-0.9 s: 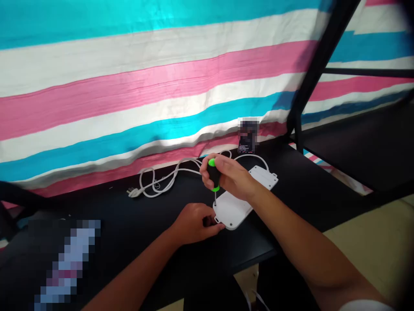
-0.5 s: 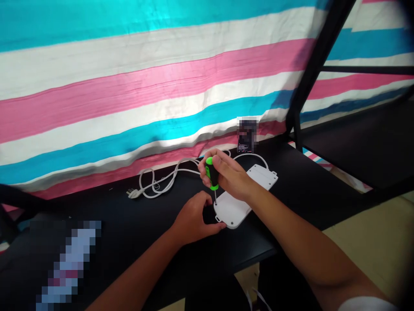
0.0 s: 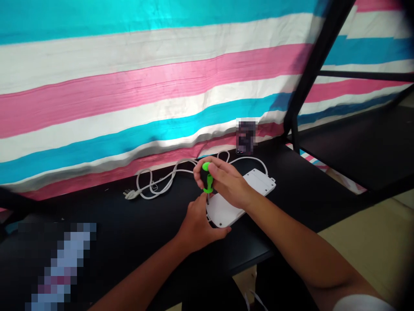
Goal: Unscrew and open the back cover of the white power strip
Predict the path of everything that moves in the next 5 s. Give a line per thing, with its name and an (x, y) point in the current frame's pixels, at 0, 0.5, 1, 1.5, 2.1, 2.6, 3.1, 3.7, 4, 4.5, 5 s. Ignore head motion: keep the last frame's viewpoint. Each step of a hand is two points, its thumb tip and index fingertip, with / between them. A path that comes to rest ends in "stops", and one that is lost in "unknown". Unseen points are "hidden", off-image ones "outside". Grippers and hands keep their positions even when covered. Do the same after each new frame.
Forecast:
right hand: (206, 166)/(197, 173) (212, 158)/(202, 170) (210, 161)/(204, 163) (214, 160)/(206, 162) (208, 167)/(202, 171) (208, 167)/(198, 177) (213, 161)/(202, 166) (205, 173)/(204, 167) (213, 164)/(203, 164) (211, 170)/(206, 160) (209, 172)/(205, 163)

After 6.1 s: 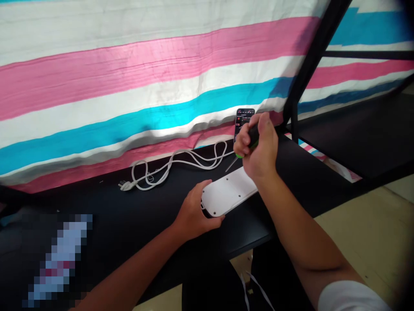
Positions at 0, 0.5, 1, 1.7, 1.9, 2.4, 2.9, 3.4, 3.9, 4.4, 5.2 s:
green and black screwdriver: (246, 147) (246, 147) (230, 155) (232, 151) (231, 149) (263, 138) (262, 138) (259, 139) (264, 143) (263, 144) (291, 143)
right hand: (265, 109)/(254, 128) (262, 110)/(246, 131) (232, 130)/(229, 140) (232, 129)/(232, 132) (240, 124)/(226, 137) (273, 108)/(268, 123) (273, 112)/(269, 123) (271, 113)/(270, 121) (272, 121)/(276, 124) (274, 123)/(274, 126) (327, 120)/(302, 124)

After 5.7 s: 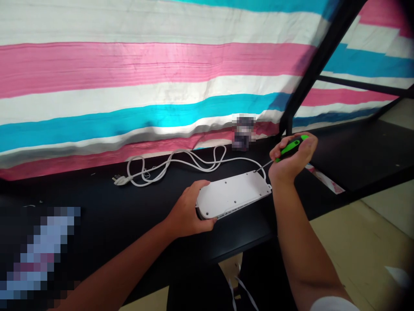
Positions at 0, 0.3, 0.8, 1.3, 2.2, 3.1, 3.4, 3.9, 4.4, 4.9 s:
green and black screwdriver: (285, 153) (290, 150) (278, 150) (298, 158) (297, 171) (294, 172) (292, 170) (294, 170) (299, 170) (302, 171)
right hand: (311, 136)/(297, 140) (311, 137)/(308, 138) (293, 136)/(291, 140) (330, 145)/(319, 146) (321, 152)/(311, 156) (322, 154)/(295, 151) (299, 153)/(299, 155) (327, 149)/(312, 153) (341, 147)/(304, 151) (338, 147)/(312, 148)

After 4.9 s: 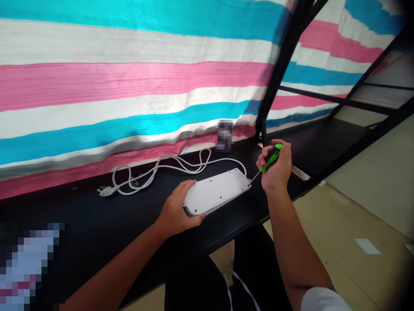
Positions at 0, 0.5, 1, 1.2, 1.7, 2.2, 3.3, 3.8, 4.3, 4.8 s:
green and black screwdriver: (268, 162) (269, 165) (270, 168) (266, 171) (265, 172) (264, 175) (263, 174) (262, 177) stops
right hand: (288, 141)/(274, 144) (278, 145)/(272, 154) (282, 148)/(271, 158) (277, 152)/(266, 161) (274, 160)/(266, 159) (276, 167)/(268, 164) (283, 163)/(263, 162) (278, 165)/(265, 165) (270, 167)/(268, 167) (271, 167)/(271, 167)

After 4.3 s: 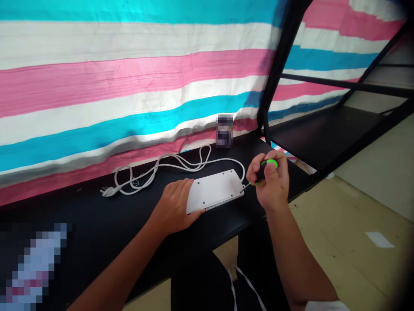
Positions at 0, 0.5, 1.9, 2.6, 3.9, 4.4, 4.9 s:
right hand: (268, 163)/(267, 163) (270, 163)/(271, 163) (276, 159)/(260, 165) (282, 157)/(263, 166) (277, 159)/(266, 164) (282, 159)/(265, 160) (287, 165)/(263, 159)

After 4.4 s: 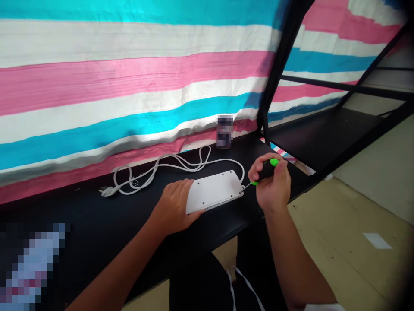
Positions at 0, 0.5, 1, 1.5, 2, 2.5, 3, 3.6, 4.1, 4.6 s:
green and black screwdriver: (262, 174) (263, 175) (264, 173) (270, 172) (278, 177) (267, 176) (248, 183) (252, 181) (253, 185) (253, 185)
white power strip back cover: (210, 192) (209, 189) (208, 188) (206, 184) (200, 179) (199, 178) (205, 180) (204, 195) (165, 215) (140, 226)
left hand: (201, 208)/(195, 182) (202, 206)/(195, 182) (202, 205)/(193, 180) (200, 202)/(191, 177) (196, 198)/(185, 175) (194, 195)/(183, 173) (197, 199)/(187, 174) (189, 216)/(175, 190) (154, 250)/(125, 223) (73, 283)/(50, 258)
right hand: (282, 160)/(265, 161) (286, 165)/(263, 160) (282, 165)/(267, 160) (290, 164)/(283, 162) (298, 176)/(290, 170) (274, 177)/(277, 173) (248, 191)/(246, 179) (247, 184)/(245, 170) (191, 190)/(192, 186) (176, 190)/(181, 186)

